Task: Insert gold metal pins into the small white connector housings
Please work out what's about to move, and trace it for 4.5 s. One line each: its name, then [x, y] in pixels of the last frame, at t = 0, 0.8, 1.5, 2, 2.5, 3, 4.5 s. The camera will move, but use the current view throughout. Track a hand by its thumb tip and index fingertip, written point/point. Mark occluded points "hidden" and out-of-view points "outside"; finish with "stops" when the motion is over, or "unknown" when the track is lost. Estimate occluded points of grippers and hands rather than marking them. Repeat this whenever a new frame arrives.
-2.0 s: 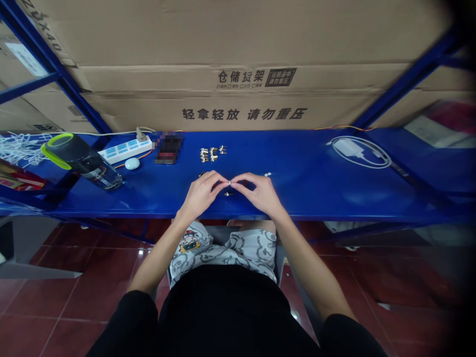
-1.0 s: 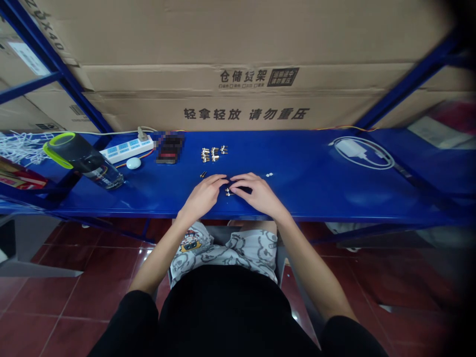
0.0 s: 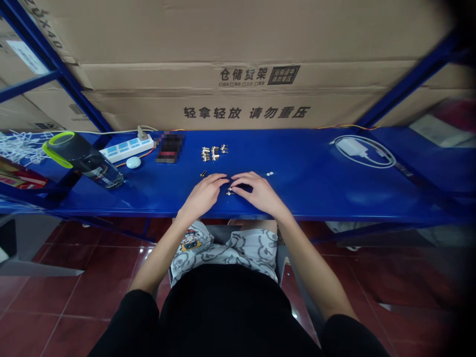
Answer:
right hand: [234, 187]/[230, 189] [234, 187]/[230, 190] [246, 180]/[239, 172] stops

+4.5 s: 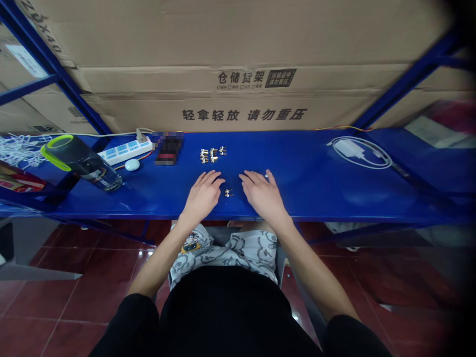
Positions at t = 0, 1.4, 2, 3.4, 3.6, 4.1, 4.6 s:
thin gold metal pin: hidden [212, 178] [221, 179] [229, 181] stops
left hand: [217, 186]/[225, 180] [208, 179]/[206, 176] [218, 180]/[219, 179] [228, 181]/[231, 180] stops
right hand: [245, 183]/[238, 175] [253, 180]/[247, 174] [255, 181]/[248, 178] [235, 180]/[232, 180] stops

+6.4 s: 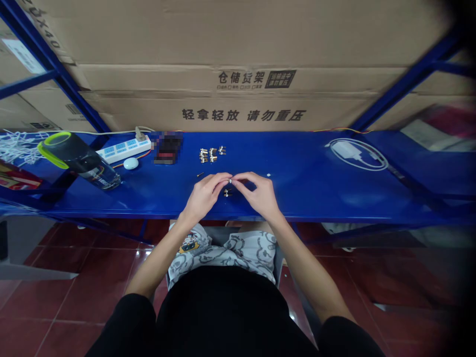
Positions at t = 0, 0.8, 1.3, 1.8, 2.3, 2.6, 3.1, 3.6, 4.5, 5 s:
left hand: [226, 182]/[233, 177] [223, 185]/[228, 180] [212, 186]/[227, 180] stops

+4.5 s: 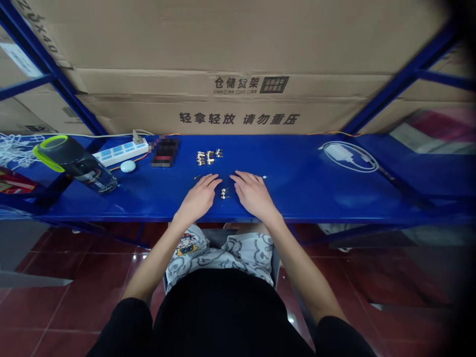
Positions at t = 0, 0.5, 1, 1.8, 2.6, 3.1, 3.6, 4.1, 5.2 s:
small white connector housing: [265, 178] [265, 178] hidden hidden [230, 186] [227, 186] stops
thin gold metal pin: [197, 178] [197, 178] [202, 178] [210, 179] [226, 186] stops
left hand: [212, 189]/[222, 180] [212, 189]/[222, 181] [212, 186]/[217, 180] [211, 180]/[208, 182] [222, 188]/[223, 187] [222, 186]/[223, 185] [223, 188]/[224, 188] [224, 189]/[226, 191] [226, 191]/[225, 191]
right hand: [237, 184]/[231, 176] [238, 185]/[231, 176] [237, 183]/[237, 173] [241, 182]/[239, 176] [232, 185]/[228, 185] [231, 188]/[226, 188] [231, 187]/[229, 186] stops

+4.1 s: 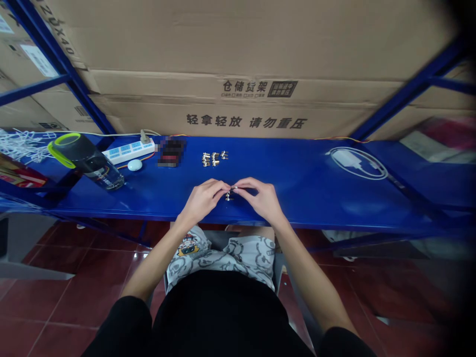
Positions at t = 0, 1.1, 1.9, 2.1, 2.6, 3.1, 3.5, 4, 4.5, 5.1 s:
left hand: [228, 191]/[230, 192] [230, 192]/[229, 192] [231, 194]/[230, 193] [232, 194]/[231, 193] [232, 194]/[229, 191] [233, 195]/[227, 193] [233, 196]/[227, 195] [229, 189]/[231, 187] [221, 187]/[225, 185] [219, 188]/[226, 184]

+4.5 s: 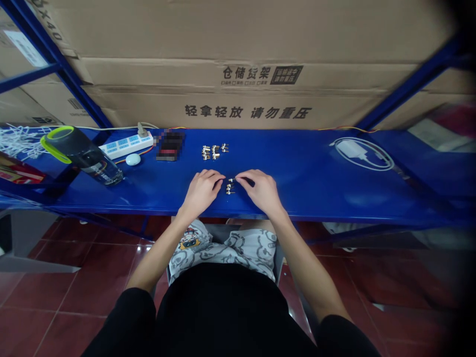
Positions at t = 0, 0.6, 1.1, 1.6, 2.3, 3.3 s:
right hand: [238, 177]/[234, 180] [237, 179]/[232, 182] [240, 179]/[232, 181] [245, 183]/[240, 172] [248, 183]/[241, 177] [233, 189]/[223, 185]

